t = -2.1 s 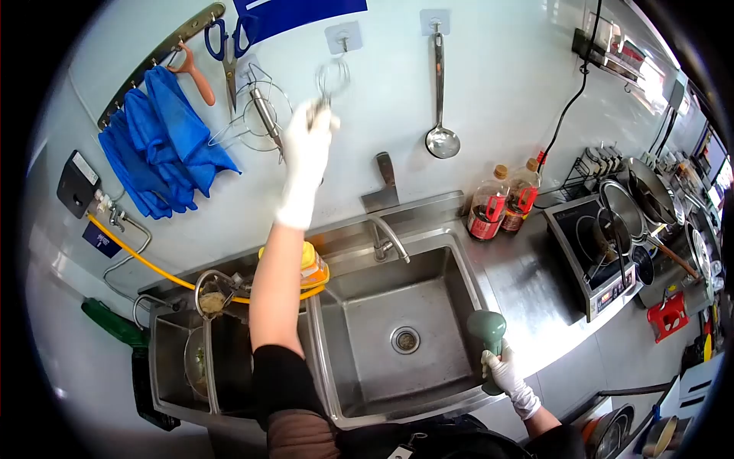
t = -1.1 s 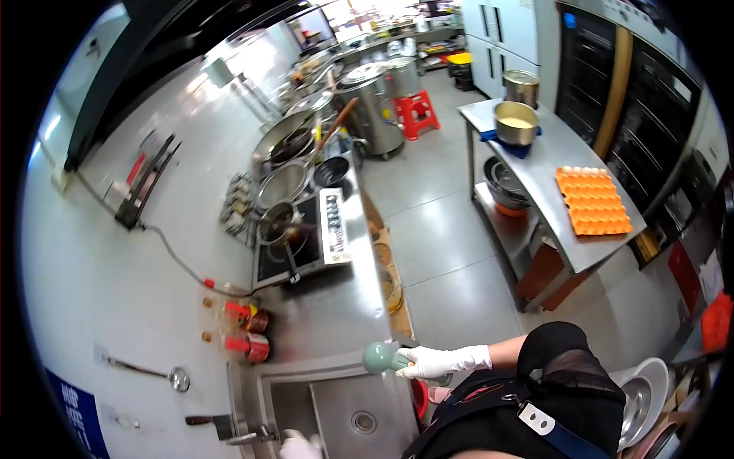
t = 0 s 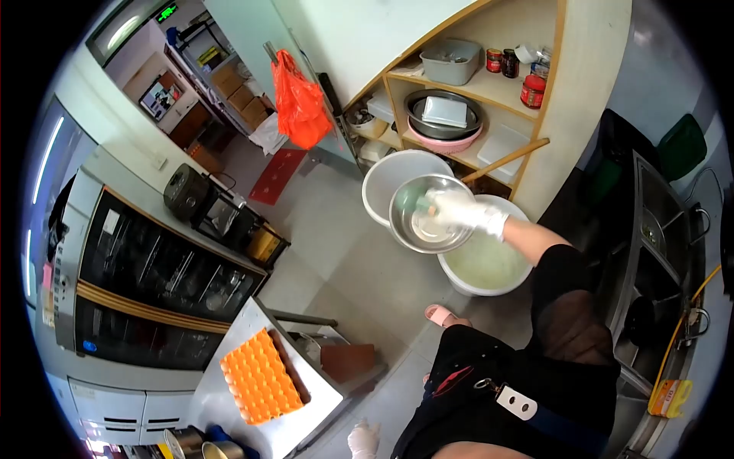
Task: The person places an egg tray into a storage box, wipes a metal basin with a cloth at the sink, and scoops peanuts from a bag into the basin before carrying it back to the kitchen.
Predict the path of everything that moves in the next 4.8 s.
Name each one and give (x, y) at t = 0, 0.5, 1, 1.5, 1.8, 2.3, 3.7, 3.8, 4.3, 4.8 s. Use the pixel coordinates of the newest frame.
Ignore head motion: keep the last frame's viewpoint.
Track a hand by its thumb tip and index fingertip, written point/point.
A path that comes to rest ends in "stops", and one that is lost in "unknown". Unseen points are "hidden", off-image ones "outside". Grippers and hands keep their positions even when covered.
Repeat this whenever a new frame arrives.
green hand mixer: (431, 205) (445, 46) hidden hidden hidden hidden hidden hidden hidden hidden
orange egg tray with five eggs: (260, 376) (260, 376) (260, 376) (260, 376) (266, 376) (280, 376) (254, 350) (254, 351) stops
left hand: (378, 424)/(364, 423) (389, 363)/(381, 368) (384, 349)/(385, 359) (347, 424)/(347, 426) (279, 426)/(280, 428) (262, 407)/(263, 410) (218, 388)/(214, 382) (218, 387)/(214, 380) (217, 385)/(212, 377) (220, 394)/(214, 385)
right hand: (436, 214)/(435, 204) (450, 47)/(454, 48) (443, 55)/(447, 53) (339, 234)/(336, 233) (255, 335)/(254, 331) (237, 353)/(238, 347) (251, 350)/(250, 339) (251, 354)/(250, 343) stops

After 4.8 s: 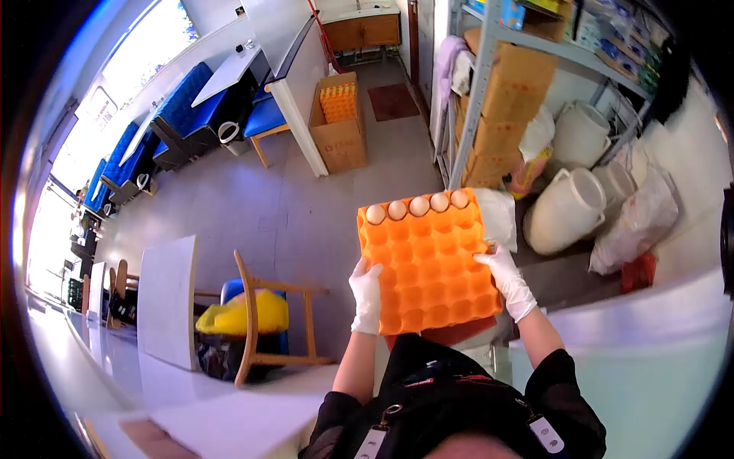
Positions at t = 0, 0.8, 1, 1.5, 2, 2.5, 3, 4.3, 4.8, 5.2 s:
orange egg tray with five eggs: (428, 262) (433, 258) (433, 257) (418, 255) (428, 259) (419, 269) (416, 278) (416, 294) (415, 305) (415, 305)
left hand: (379, 265)/(369, 255) (386, 272)/(382, 259) (384, 266)/(382, 254) (375, 260)/(355, 247) (381, 255)/(369, 247) (378, 258)/(372, 253) (381, 266)/(377, 263) (410, 311)/(401, 309) (410, 269)/(411, 275) (379, 369)/(393, 377)
right hand: (476, 254)/(480, 245) (478, 250)/(487, 237) (476, 249)/(489, 236) (468, 256)/(478, 247) (472, 256)/(483, 250) (460, 260)/(465, 257) (452, 266)/(458, 264) (441, 291)/(443, 282) (434, 291)/(435, 293) (445, 311)/(467, 323)

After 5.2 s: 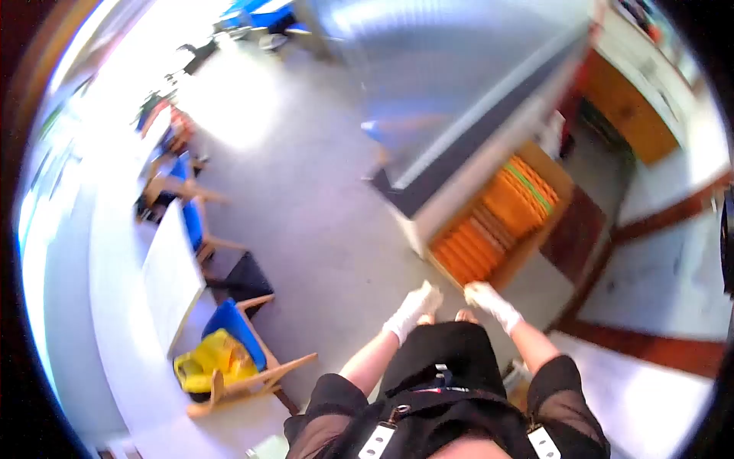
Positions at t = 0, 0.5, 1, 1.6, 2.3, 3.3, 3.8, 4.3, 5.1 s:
left hand: (434, 295)/(435, 299) (418, 406)/(402, 408) outside outside outside outside outside outside (136, 452)/(138, 451)
right hand: (466, 292)/(469, 301) (450, 379)/(451, 366) (367, 439)/(372, 422) outside outside outside outside (136, 445)/(138, 443) (129, 434)/(131, 435)

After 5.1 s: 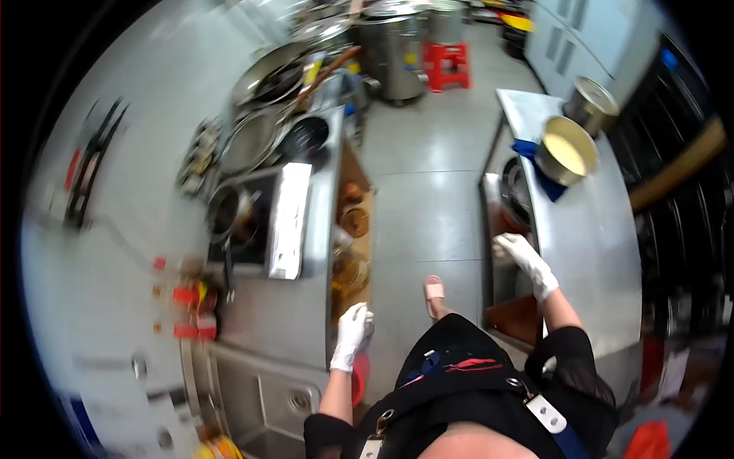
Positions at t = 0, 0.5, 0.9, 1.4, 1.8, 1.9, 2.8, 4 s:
steel pot of beaten egg: (565, 151) (565, 151) (567, 154) (590, 171) (597, 188) (595, 183) (569, 143) (573, 151)
left hand: (365, 309)/(367, 306) (379, 217)/(383, 222) (437, 168)/(439, 173) (537, 166)/(548, 152) (548, 205)/(560, 198) (549, 208)/(559, 202) (398, 192)/(394, 187) (392, 298)/(391, 300)
right hand: (498, 238)/(495, 244) (562, 163)/(555, 173) (566, 168)/(568, 168) (601, 180)/(596, 182) (609, 192)/(604, 194) (606, 184)/(601, 185) (567, 92)/(568, 84) (455, 298)/(453, 297)

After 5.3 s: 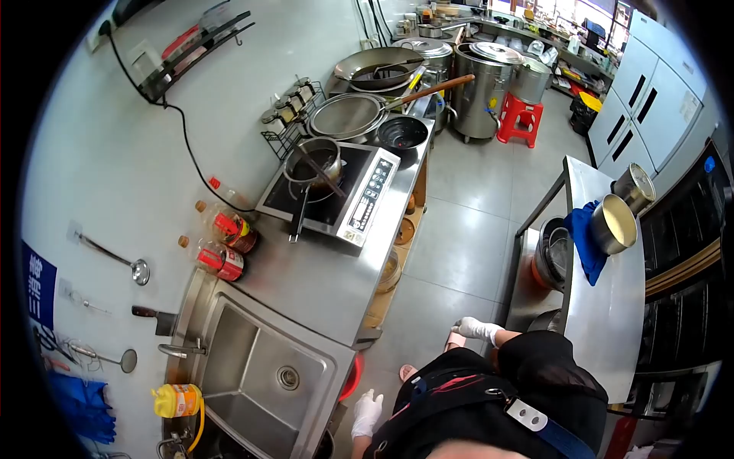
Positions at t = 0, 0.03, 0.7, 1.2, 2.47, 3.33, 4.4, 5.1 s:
large steel basin: hidden hidden outside outside outside outside (253, 381) outside
left hand: (382, 396)/(371, 390) (379, 398)/(368, 392) (383, 451)/(383, 454) (445, 450)/(450, 452) outside outside (245, 447)/(232, 445) outside
right hand: (452, 329)/(455, 327) (447, 333)/(451, 330) (349, 414)/(350, 411) (386, 449)/(387, 445) outside (233, 398)/(233, 389) (479, 382)/(482, 375) (328, 369)/(328, 361)

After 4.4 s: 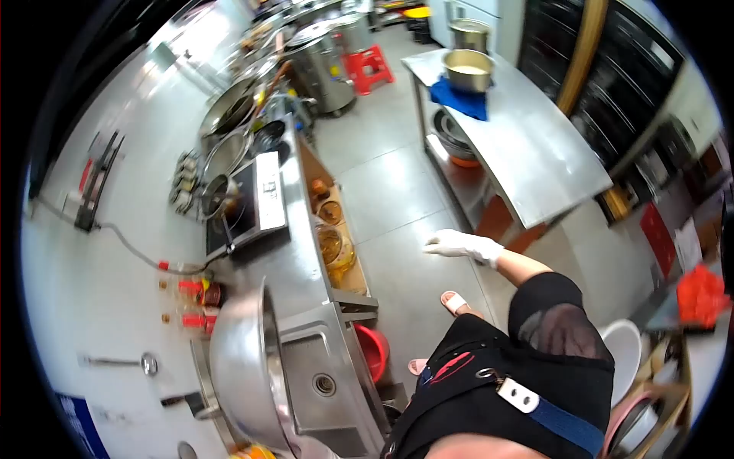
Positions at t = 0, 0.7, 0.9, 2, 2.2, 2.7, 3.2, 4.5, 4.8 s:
large steel basin: (252, 367) outside outside outside outside outside outside outside outside
left hand: (285, 437)/(274, 441) outside outside outside outside outside outside outside outside
right hand: (424, 251)/(428, 248) (283, 306)/(285, 305) outside unknown

